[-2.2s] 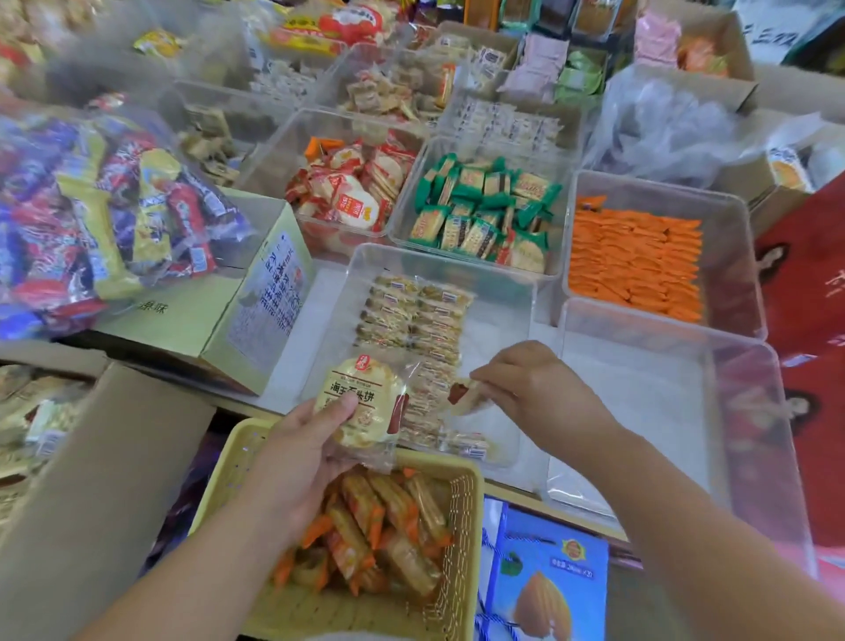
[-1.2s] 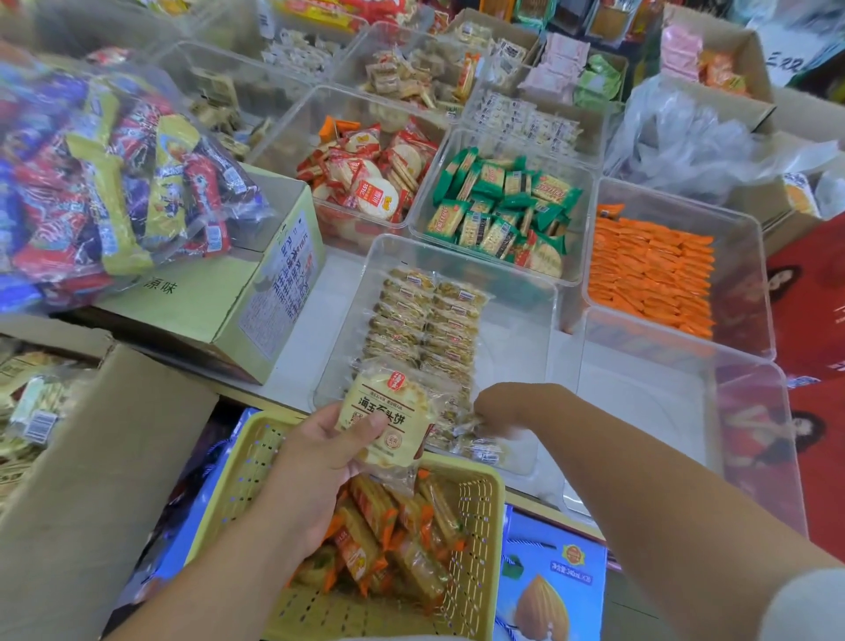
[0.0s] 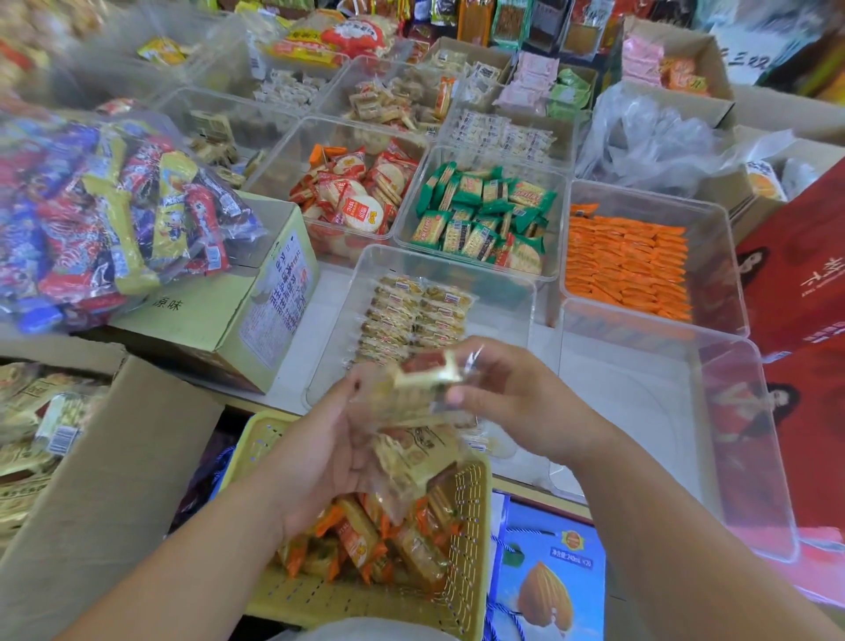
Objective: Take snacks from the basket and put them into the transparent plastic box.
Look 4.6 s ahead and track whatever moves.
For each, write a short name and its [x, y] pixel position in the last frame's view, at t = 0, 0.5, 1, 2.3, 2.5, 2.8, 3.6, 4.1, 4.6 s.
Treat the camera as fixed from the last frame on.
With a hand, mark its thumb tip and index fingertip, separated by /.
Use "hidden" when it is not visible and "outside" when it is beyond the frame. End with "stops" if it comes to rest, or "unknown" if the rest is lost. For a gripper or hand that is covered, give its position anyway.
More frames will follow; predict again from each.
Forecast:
cream wrapped cracker packet: [416, 389] [480, 369] [467, 401] stops
cream wrapped cracker packet: [416, 456] [342, 365] [337, 338] [394, 375] [393, 400] [414, 432] [481, 369] [467, 396] [464, 401]
left hand: [361, 368]/[407, 417] [362, 385]/[352, 364] [371, 398]/[344, 341] [385, 398]/[384, 382] [382, 399]/[376, 397] [393, 425]/[393, 413] [365, 402]/[320, 354] stops
right hand: [441, 392]/[434, 371] [491, 364]/[477, 356] [477, 392]/[483, 397] [434, 405]/[417, 349] [450, 429]/[427, 370] [429, 440]/[422, 404] [501, 358]/[470, 358] [461, 396]/[470, 383] [470, 403]/[463, 390]

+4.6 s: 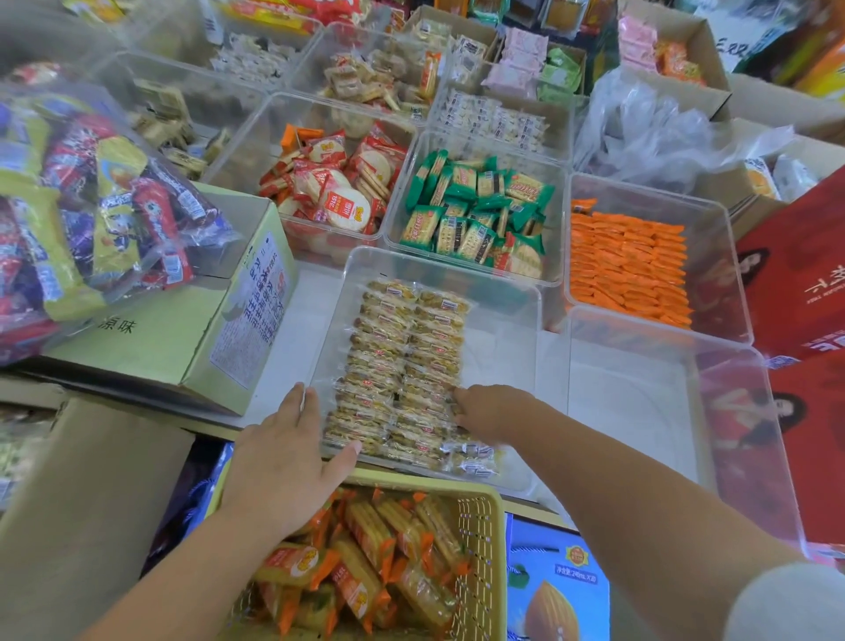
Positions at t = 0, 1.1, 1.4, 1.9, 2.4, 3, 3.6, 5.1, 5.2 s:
cream wrapped cracker packet: [465, 418] [481, 410] stops
left hand: [357, 435]/[310, 379] [273, 548]/[248, 477] outside outside outside outside outside outside outside
right hand: [472, 421]/[463, 405] [333, 463]/[341, 426] outside outside outside outside outside outside outside

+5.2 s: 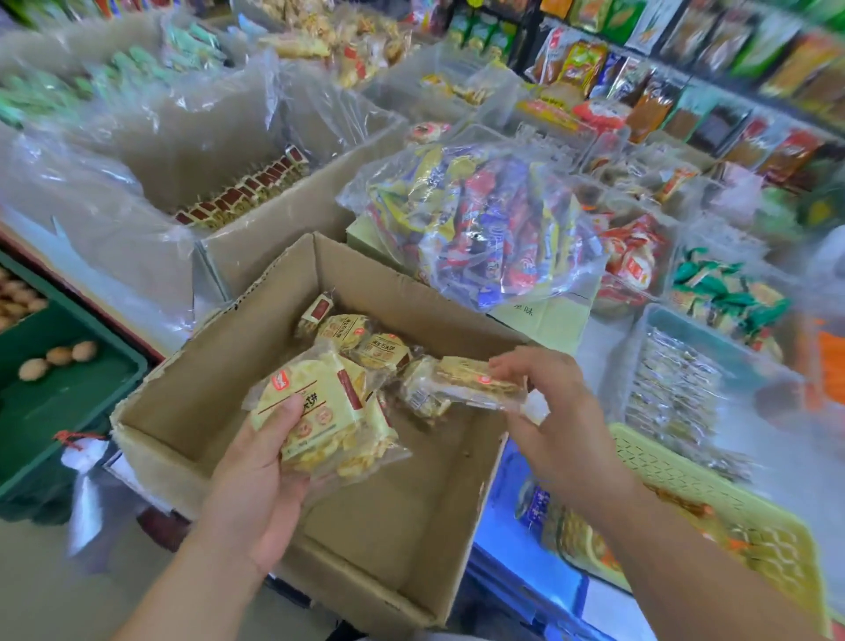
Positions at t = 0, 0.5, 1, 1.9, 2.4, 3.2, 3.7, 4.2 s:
cream wrapped cracker packet: [306, 408] [747, 519] outside [832, 438] [819, 439] [840, 446] outside outside
cream wrapped cracker packet: [478, 382] [766, 508] outside [756, 441] [744, 451] hidden hidden [773, 457]
cream wrapped cracker packet: [366, 441] [634, 537] [821, 568] [758, 478] [754, 480] [772, 490] outside [833, 507]
left hand: [300, 401]/[317, 379] [650, 482]/[627, 447] [844, 518]/[802, 475] [774, 434]/[710, 411] [759, 438]/[710, 418] [770, 442]/[728, 427] outside/[818, 464] outside/[817, 458]
right hand: [508, 402]/[493, 368] [750, 545]/[776, 521] outside [780, 438]/[747, 435] [750, 452]/[755, 461] [778, 435]/[752, 424] outside [819, 468]/[799, 452]

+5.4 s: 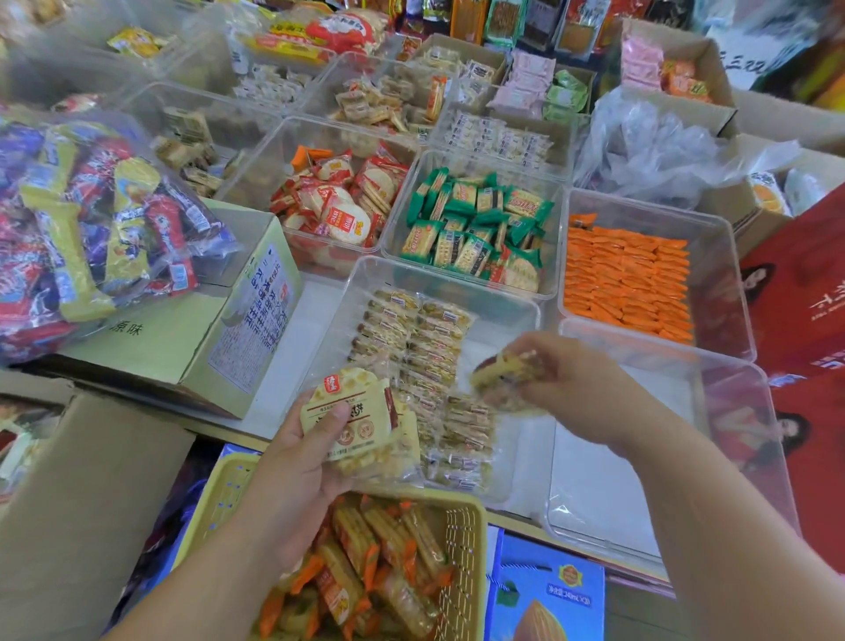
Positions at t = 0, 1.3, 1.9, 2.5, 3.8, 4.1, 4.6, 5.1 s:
cream wrapped cracker packet: [347, 416] [337, 427] [352, 433] [379, 428] [341, 415] [343, 411] [410, 431] [495, 326]
cream wrapped cracker packet: [508, 378] [471, 401] [473, 392] stops
cream wrapped cracker packet: [400, 443] [387, 427] [403, 423] [464, 395] [474, 381] [471, 381] [480, 375] [480, 375]
left hand: [346, 411]/[354, 386] [332, 423]/[330, 396] [356, 432]/[345, 396] [385, 425]/[380, 396] [335, 409]/[338, 387] [336, 409]/[341, 385] [400, 461]/[429, 409] [353, 412]/[302, 351]
right hand: [523, 387]/[503, 363] [489, 396]/[483, 403] [442, 377]/[426, 392] [481, 401]/[468, 384] [494, 381]/[491, 386] [468, 357]/[475, 365] [431, 386]/[403, 404] [510, 327]/[492, 312]

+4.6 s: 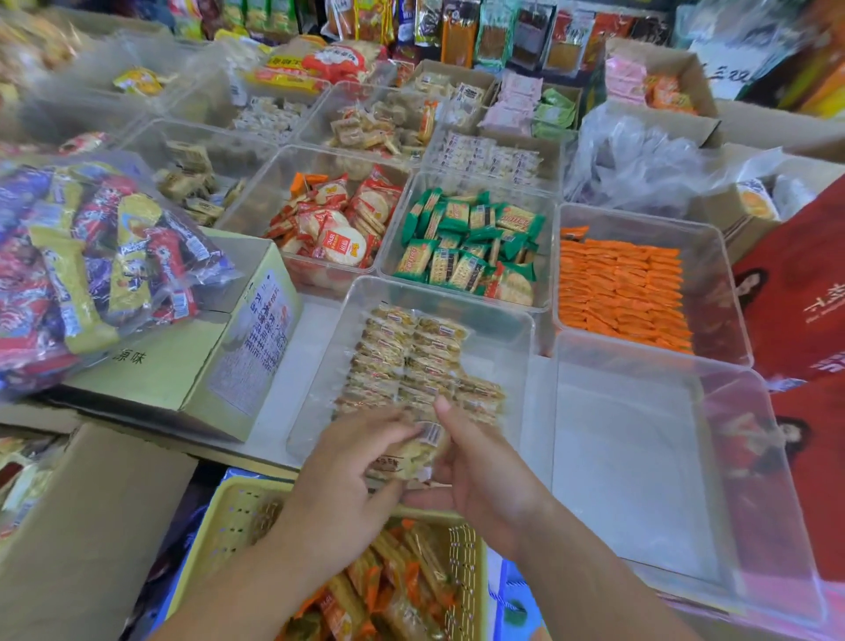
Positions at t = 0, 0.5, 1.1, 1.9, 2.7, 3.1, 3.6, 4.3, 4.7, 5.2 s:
cream wrapped cracker packet: [407, 451] [490, 344] [481, 383] [463, 389] hidden hidden hidden hidden hidden hidden
left hand: [398, 481]/[425, 428] [352, 432]/[301, 373] [358, 436]/[300, 371] [343, 442]/[302, 375] outside outside outside outside outside outside
right hand: [426, 406]/[400, 424] [504, 342]/[487, 329] [494, 382]/[482, 377] [447, 376]/[446, 371] outside outside outside outside outside outside/[22, 447]

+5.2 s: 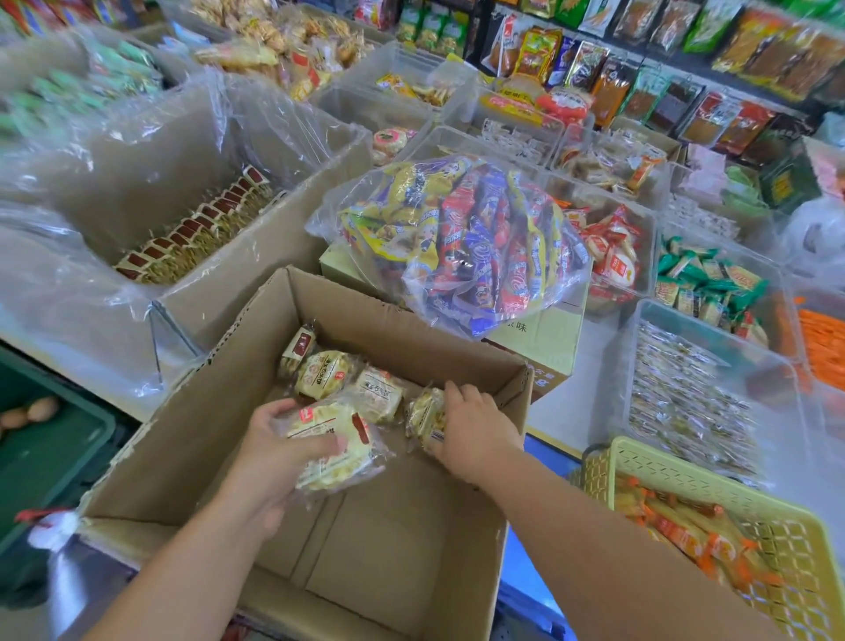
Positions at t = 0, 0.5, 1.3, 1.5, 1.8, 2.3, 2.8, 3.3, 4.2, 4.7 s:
cream wrapped cracker packet: [330, 443] [283, 486] [666, 514] [749, 523] [839, 514] [789, 442] [721, 425] [708, 423] [703, 422] [739, 408]
cream wrapped cracker packet: [342, 463] [294, 504] [705, 547] [786, 556] outside [816, 462] [741, 438] [726, 436] [722, 434] [743, 433]
cream wrapped cracker packet: [428, 418] [422, 416] [764, 506] outside outside outside [806, 367] [731, 389] [726, 394] [833, 384]
left hand: [349, 455]/[304, 405] [301, 484]/[250, 437] [730, 530]/[613, 444] [797, 533]/[701, 453] outside/[784, 425] [809, 448]/[759, 381] [740, 426]/[694, 377] [721, 434]/[688, 377] [715, 434]/[681, 375] [762, 412]/[693, 378]
right hand: [429, 434]/[449, 378] [439, 425]/[439, 411] [741, 532]/[751, 476] outside/[839, 497] outside [842, 472]/[828, 431] [806, 379]/[802, 368] [743, 393]/[735, 392] [730, 392]/[715, 395] [770, 424]/[755, 391]

